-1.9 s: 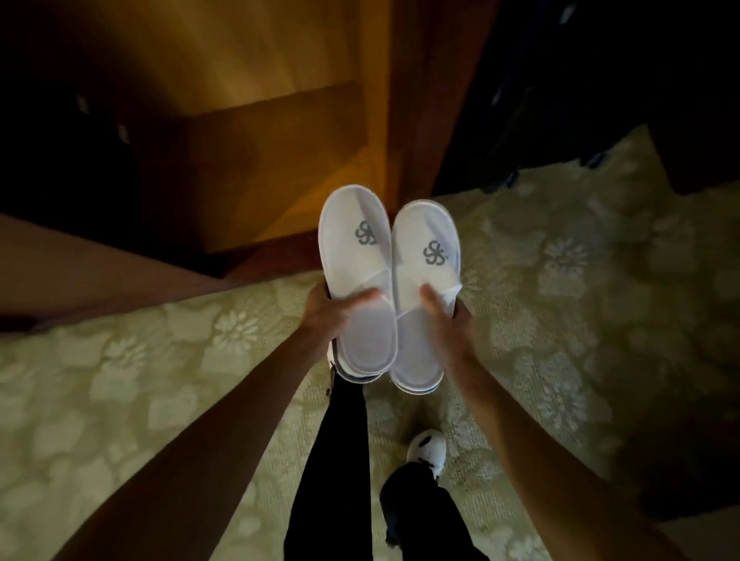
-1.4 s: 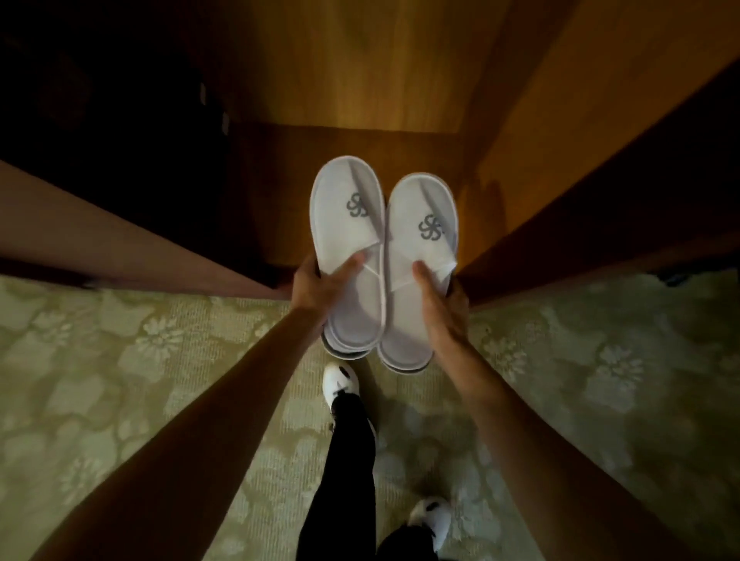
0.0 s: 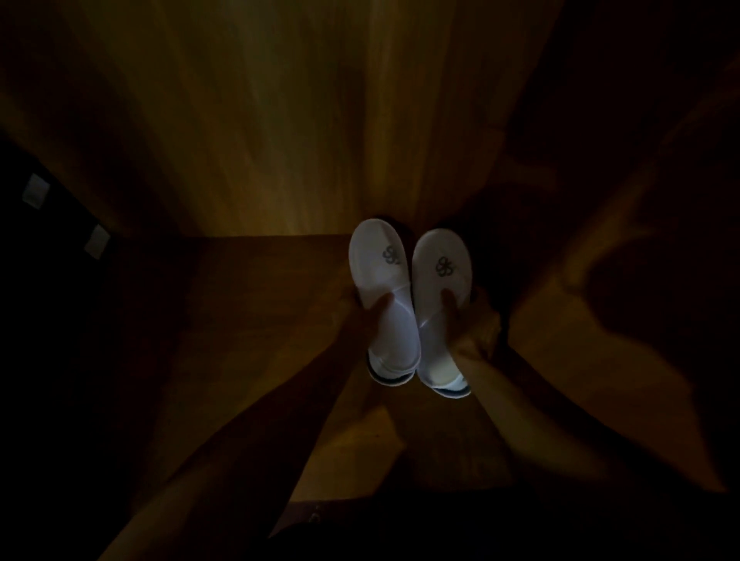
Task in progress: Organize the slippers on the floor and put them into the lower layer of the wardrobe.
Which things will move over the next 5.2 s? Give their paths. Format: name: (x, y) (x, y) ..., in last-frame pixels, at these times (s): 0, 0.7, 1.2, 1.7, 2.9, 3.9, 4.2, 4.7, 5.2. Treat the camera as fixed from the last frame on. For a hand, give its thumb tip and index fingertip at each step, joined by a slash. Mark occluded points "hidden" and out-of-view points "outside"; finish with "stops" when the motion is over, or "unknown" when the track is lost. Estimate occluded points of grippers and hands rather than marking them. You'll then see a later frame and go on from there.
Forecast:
white slipper with flower logo: (385, 296) (252, 303) (247, 298) (247, 298) (247, 298) hidden hidden hidden hidden
white slipper with flower logo: (441, 305) (312, 306) (311, 312) (311, 312) (311, 312) (311, 312) hidden hidden hidden
white slipper with dark sole: (391, 381) (377, 289) (377, 289) (377, 289) (377, 289) (377, 289) (377, 289) hidden hidden
white slipper with dark sole: (452, 393) (447, 313) (447, 313) (447, 313) (447, 313) (447, 313) (447, 313) hidden hidden
left hand: (396, 287)/(372, 304) (252, 297)/(216, 289) (229, 322)/(214, 293) unknown
right hand: (444, 285)/(472, 285) (312, 294)/(357, 278) (316, 307)/(346, 300) unknown

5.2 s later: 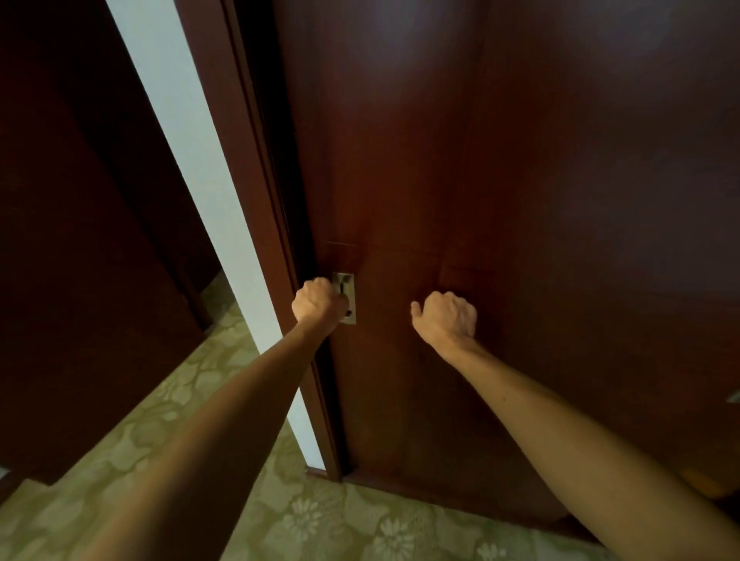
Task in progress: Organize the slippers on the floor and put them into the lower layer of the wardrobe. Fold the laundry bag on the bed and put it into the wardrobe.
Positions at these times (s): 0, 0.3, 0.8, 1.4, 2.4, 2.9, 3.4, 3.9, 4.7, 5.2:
dark red sliding wardrobe door: (590, 254) (583, 248) (602, 263) (724, 269) outside outside outside outside outside hidden
dark red sliding wardrobe door: (370, 231) (381, 228) (403, 239) (478, 245) (584, 258) (596, 263) (591, 258) (591, 258) hidden hidden
left hand: (336, 301)/(328, 303) (348, 285)/(333, 292) (371, 291)/(356, 298) (451, 303)/(433, 306) (563, 317)/(530, 324) (577, 320)/(540, 328) (559, 381)/(540, 389) (597, 558)/(587, 558) outside outside
right hand: (415, 300)/(430, 317) (429, 303)/(444, 331) (447, 307)/(465, 343) (511, 316)/(529, 354) (607, 335)/(630, 373) (624, 338)/(650, 378) (623, 360)/(636, 398) outside outside unknown

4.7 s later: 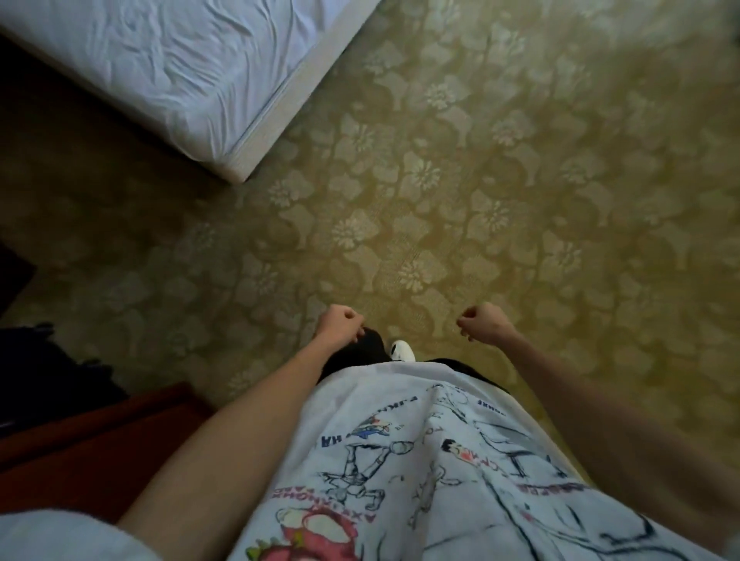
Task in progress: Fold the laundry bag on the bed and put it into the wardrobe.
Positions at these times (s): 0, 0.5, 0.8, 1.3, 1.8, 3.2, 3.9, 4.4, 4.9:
left hand: (358, 321)/(362, 332) (288, 202)/(290, 204) (288, 76)/(290, 77) outside outside outside outside outside outside
right hand: (462, 322)/(464, 333) (357, 123)/(358, 134) (368, 37)/(370, 50) outside outside outside outside outside outside

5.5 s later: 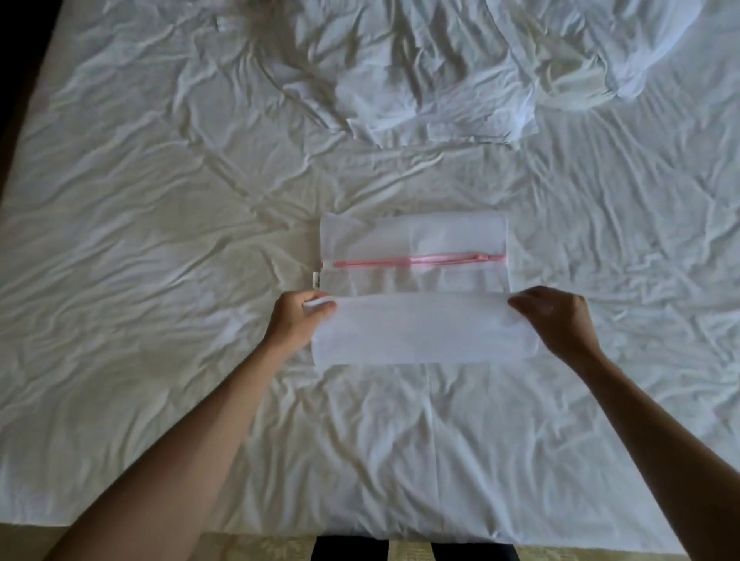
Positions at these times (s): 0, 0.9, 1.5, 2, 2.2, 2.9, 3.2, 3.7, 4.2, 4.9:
white mesh laundry bag with pink zipper: (416, 289) (408, 246) (404, 242) (460, 247) (474, 253) (477, 243) (478, 275) (473, 286) (451, 306) hidden
left hand: (333, 308)/(333, 307) (333, 216)/(327, 207) (331, 235)/(324, 240) (476, 209)/(476, 221) (499, 216)/(493, 231) (427, 231)/(424, 228) (409, 289)/(417, 293) (448, 293)/(414, 289) (397, 306)/(398, 327) unknown
right hand: (516, 302)/(516, 309) (488, 210)/(495, 207) (325, 315)/(332, 296) (492, 289)/(504, 308) (504, 296)/(514, 310) (501, 219)/(506, 219) (525, 304)/(507, 296) (484, 288)/(510, 294) (465, 283)/(469, 297) unknown

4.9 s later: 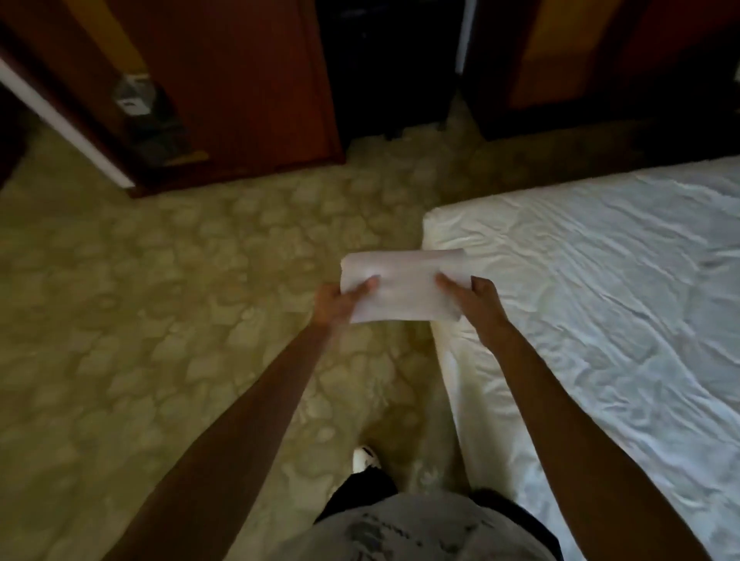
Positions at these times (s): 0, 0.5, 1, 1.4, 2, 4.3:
white mesh laundry bag with pink zipper: (406, 285) (181, 230) (106, 106) (64, 76) (28, 38) (96, 66)
left hand: (380, 276)/(367, 297) (153, 238)/(164, 257) (85, 111)/(91, 124) (43, 78)/(52, 93) (5, 34)/(15, 48) (89, 59)/(90, 71)
right hand: (435, 275)/(438, 282) (195, 208)/(211, 218) (121, 89)/(134, 98) (76, 61)/(87, 67) (40, 27)/(56, 35) (93, 53)/(107, 60)

